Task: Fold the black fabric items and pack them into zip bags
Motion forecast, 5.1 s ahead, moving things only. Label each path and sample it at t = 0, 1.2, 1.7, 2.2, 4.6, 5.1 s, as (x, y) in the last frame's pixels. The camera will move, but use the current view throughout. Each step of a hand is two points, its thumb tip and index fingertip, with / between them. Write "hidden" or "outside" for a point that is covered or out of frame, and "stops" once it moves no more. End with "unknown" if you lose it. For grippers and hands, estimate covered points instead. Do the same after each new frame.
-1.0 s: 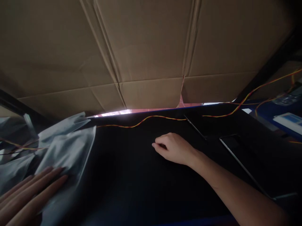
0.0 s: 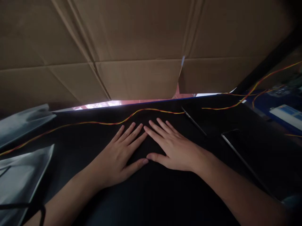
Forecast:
frosted zip bag with barcode label: (20, 183) (20, 183) hidden hidden hidden (140, 185)
right hand: (146, 155)/(143, 128) (144, 159)/(148, 127) (145, 159)/(147, 127) (146, 160)/(147, 128) (156, 136)/(152, 137) (143, 161)/(145, 158)

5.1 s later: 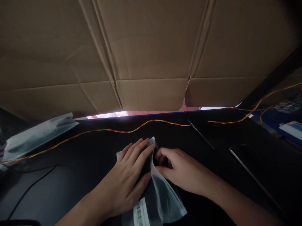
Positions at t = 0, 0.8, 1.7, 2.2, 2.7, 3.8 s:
frosted zip bag with barcode label: (151, 191) hidden outside stops
black fabric item: hidden (172, 157) (157, 152) (153, 153) (146, 157) (139, 162)
right hand: (154, 169)/(155, 166) (181, 140)/(185, 139) (173, 152)/(164, 140) (172, 150)/(161, 139) (185, 140)/(174, 138) (166, 157)/(156, 148)

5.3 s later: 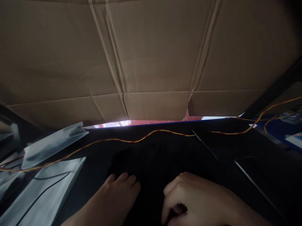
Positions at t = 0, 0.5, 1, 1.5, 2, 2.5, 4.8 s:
black fabric item: (151, 179) (148, 180) (152, 175) (152, 181) (160, 182) (161, 184) (160, 193)
left hand: (133, 222)/(140, 200) (144, 160)/(139, 169) (143, 156)/(144, 153) (147, 170)/(153, 149) (143, 158)/(147, 144) (137, 153)/(137, 146) (105, 213)/(116, 194)
right hand: outside outside/(142, 215) outside (157, 193)/(144, 179) (185, 150)/(187, 143) (191, 149)/(185, 136) (205, 186)/(201, 180)

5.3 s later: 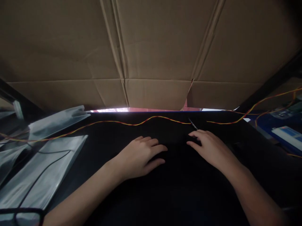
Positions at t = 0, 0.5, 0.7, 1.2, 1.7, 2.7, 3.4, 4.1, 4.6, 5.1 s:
frosted zip bag with barcode label: (45, 175) (45, 175) (45, 175) (45, 175) (45, 175) (45, 175) (45, 175) (45, 175) (45, 175) (62, 167)
black fabric item: (165, 162) (165, 165) (165, 165) (145, 167) (145, 168) (157, 167) (138, 170) (139, 174) (149, 164) (149, 164)
left hand: (162, 161)/(166, 153) (161, 161)/(164, 152) (161, 157)/(162, 151) (150, 141)/(151, 146) (147, 138)/(149, 145) (149, 144)/(151, 148) (139, 129)/(141, 137) (149, 148)/(143, 157) (109, 133)/(104, 140) (79, 162)/(83, 151)
right hand: (190, 140)/(188, 136) (210, 155)/(211, 152) (199, 155)/(204, 156) (165, 156)/(160, 152) (165, 172)/(154, 159) (185, 151)/(192, 150) (151, 194)/(143, 177) (139, 197)/(129, 186) (173, 116)/(167, 127) (162, 126)/(163, 137)

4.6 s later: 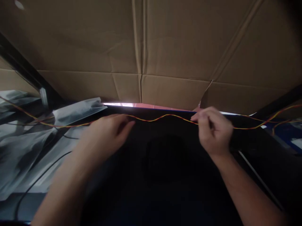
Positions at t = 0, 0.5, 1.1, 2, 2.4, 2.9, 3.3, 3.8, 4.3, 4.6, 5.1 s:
frosted zip bag with barcode label: (54, 160) (87, 151) (154, 143) (135, 149) (135, 151) (146, 153) (148, 158) (151, 154) (158, 155) (157, 154) (153, 156)
black fabric item: (166, 157) (166, 157) (166, 157) (166, 160) (170, 141) (161, 151) (159, 160) (156, 159) hidden hidden hidden
left hand: (132, 125)/(126, 131) (102, 149)/(103, 139) (159, 133)/(164, 140) (144, 126)/(134, 136) (148, 130)/(139, 138) (160, 135)/(154, 145) (165, 140)/(158, 151) (167, 145)/(171, 137) (158, 185)/(174, 134) (158, 183)/(173, 132) (157, 183)/(172, 131)
right hand: (202, 115)/(192, 124) (184, 124)/(184, 135) (168, 140)/(165, 141) (163, 183)/(154, 154) (177, 136)/(171, 124) (156, 162)/(152, 156) (156, 174)/(151, 167) (156, 164)/(149, 156) (158, 168)/(156, 162) (160, 166)/(152, 160) (156, 166)/(150, 165)

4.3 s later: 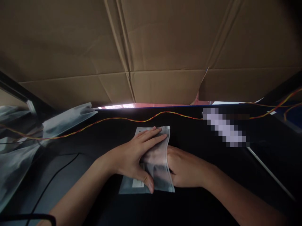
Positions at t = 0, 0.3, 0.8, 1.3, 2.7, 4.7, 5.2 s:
frosted zip bag with barcode label: (149, 162) (148, 162) (144, 164) (148, 170) (139, 185) hidden (64, 171)
left hand: (152, 196)/(167, 135) (152, 194)/(166, 133) (151, 193)/(165, 132) (158, 198)/(173, 139) (153, 135)/(156, 136) unknown
right hand: (150, 176)/(148, 170) (152, 175)/(143, 168) (149, 174)/(142, 173) (142, 181)/(132, 173) (157, 138)/(159, 144) (160, 159)/(167, 167) (161, 148)/(163, 155)

